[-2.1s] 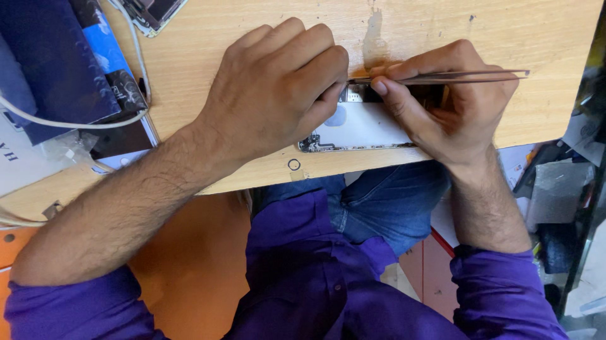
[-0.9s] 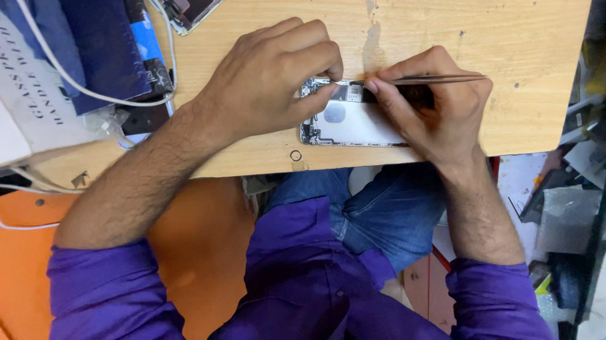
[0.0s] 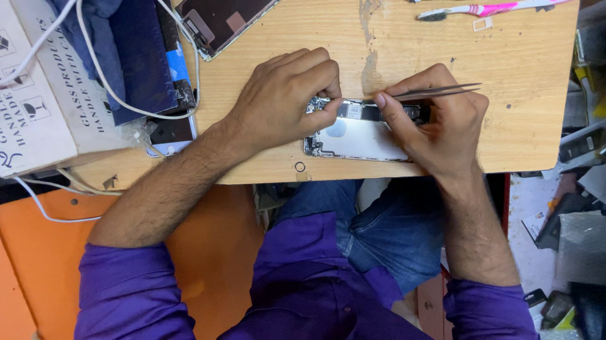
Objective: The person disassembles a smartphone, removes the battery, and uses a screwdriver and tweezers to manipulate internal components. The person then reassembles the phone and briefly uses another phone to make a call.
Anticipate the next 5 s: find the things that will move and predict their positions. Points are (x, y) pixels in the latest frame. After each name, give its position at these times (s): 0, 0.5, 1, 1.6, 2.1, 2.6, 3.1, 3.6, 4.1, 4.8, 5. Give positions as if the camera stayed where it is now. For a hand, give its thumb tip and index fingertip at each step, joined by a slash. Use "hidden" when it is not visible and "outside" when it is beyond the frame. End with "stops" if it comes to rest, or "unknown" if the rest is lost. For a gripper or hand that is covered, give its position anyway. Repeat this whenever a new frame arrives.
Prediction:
metal tweezers: (420, 93) (417, 96) (418, 97) (421, 96) (416, 98) (414, 101) (413, 101) (411, 100) (410, 102) (404, 104) (404, 108)
right hand: (373, 88)/(390, 87) (370, 91)/(387, 88) (368, 88)/(385, 88) (369, 88)/(386, 87) (370, 91)/(388, 91) (366, 90)/(382, 89) (369, 94)/(386, 94) (366, 92)/(382, 91) (363, 90)/(381, 89) (356, 96)/(376, 90) (353, 96)/(374, 87)

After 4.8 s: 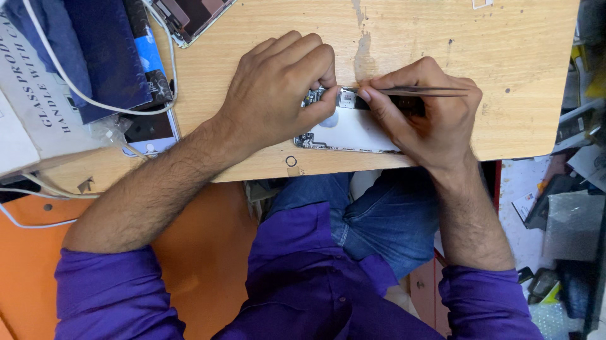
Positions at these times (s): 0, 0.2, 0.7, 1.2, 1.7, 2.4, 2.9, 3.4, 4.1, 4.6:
metal tweezers: (405, 91) (405, 95) (403, 94) (403, 95) (403, 94) (401, 95) (403, 93) (408, 91) (428, 81) (506, 80)
right hand: (351, 82)/(373, 74) (348, 82)/(371, 71) (351, 84)/(367, 74) (353, 86)/(371, 81) (349, 84)/(368, 79) (351, 85)/(372, 84) (344, 76)/(364, 76) (361, 79)/(377, 79) (380, 82)/(397, 78) (467, 60)/(480, 57)

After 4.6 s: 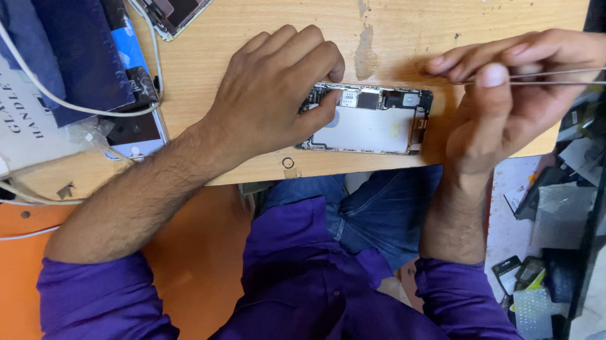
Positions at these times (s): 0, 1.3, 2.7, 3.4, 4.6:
metal tweezers: (530, 79) (382, 123) (382, 108) (383, 107) (362, 160)
left hand: (333, 95)/(319, 84) (323, 106)/(319, 78) (300, 118)/(308, 85) (294, 136)/(314, 84) (294, 135)/(303, 121)
right hand: (488, 56)/(502, 52) (361, 106)/(371, 93) (368, 103)/(378, 97) (372, 107)/(378, 96) (320, 150)/(327, 141)

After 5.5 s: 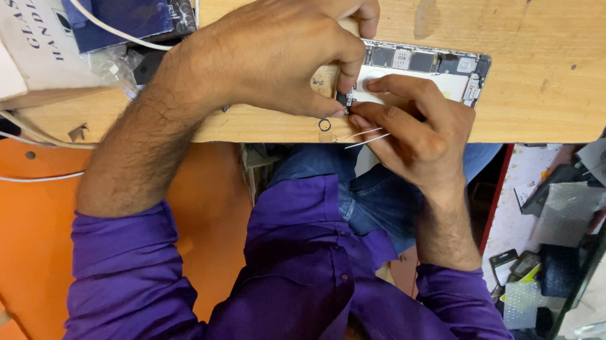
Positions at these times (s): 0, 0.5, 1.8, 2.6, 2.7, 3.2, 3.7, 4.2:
metal tweezers: (398, 129) (396, 129) (396, 130) (395, 132) (393, 133) (437, 92) (428, 89) (484, 66)
left hand: (334, 113)/(333, 86) (334, 113)/(332, 89) (344, 113)/(332, 95) (357, 60)/(361, 36) (356, 60)/(362, 37) (356, 65)/(360, 32) (365, 63)/(356, 37) (366, 70)/(383, 50)
right hand: (350, 119)/(361, 108) (350, 118)/(361, 111) (355, 114)/(361, 107) (360, 121)/(359, 110) (360, 120)/(360, 108) (424, 80)/(435, 59) (417, 75)/(424, 62) (484, 52)/(468, 52)

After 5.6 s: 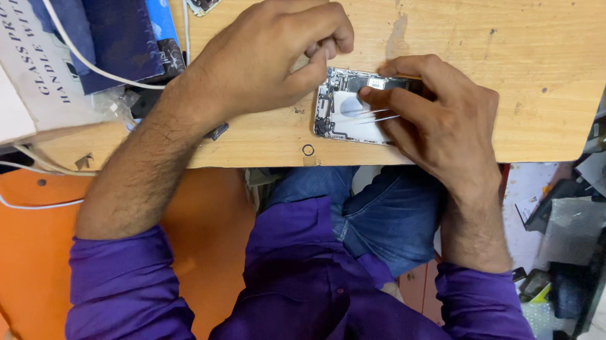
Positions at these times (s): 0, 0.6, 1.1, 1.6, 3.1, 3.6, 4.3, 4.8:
opened smartphone chassis: (381, 109) (382, 109) (380, 120) (383, 113) (305, 5) outside (348, 19) (356, 15)
metal tweezers: (390, 113) (393, 105) (386, 118) (407, 61) outside outside outside outside
left hand: (317, 49)/(332, 45) (329, 64)/(337, 49) (305, 34)/(278, 41) (322, 47)/(314, 53) outside outside outside outside
right hand: (378, 109)/(367, 96) (384, 106)/(375, 93) (378, 104)/(372, 97) (383, 95)/(376, 59) outside outside outside outside

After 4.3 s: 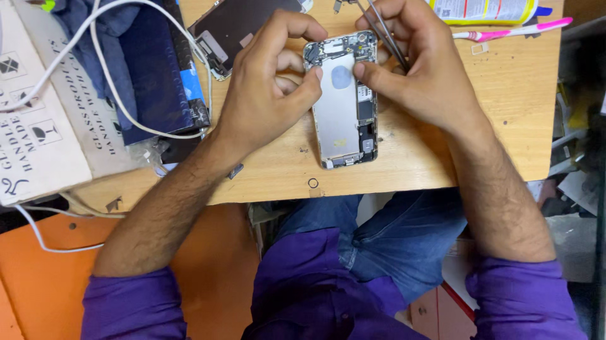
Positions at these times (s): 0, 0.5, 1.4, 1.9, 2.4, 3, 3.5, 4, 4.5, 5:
opened smartphone chassis: (343, 99) (348, 96) (346, 97) (344, 98) (347, 101) (350, 102) (357, 106) stops
metal tweezers: (385, 34) (394, 35) (394, 43) (388, 45) (391, 50) (388, 54) (398, 59) (397, 59) (398, 62) (400, 63)
left hand: (323, 70)/(319, 34) (321, 63)/(314, 45) (309, 69)/(306, 20) (312, 58)/(312, 28) (319, 54)/(328, 48) (317, 71)/(324, 59) (333, 75)/(327, 71) (326, 77)/(328, 69) (329, 77)/(328, 69) (329, 76)/(324, 71)
right hand: (356, 68)/(367, 26) (365, 66)/(378, 18) (358, 68)/(366, 26) (350, 94)/(365, 23) (358, 65)/(365, 29) (352, 78)/(369, 37) (355, 81)/(376, 48) (357, 82)/(377, 37) (358, 76)/(374, 39) (362, 79)/(372, 39)

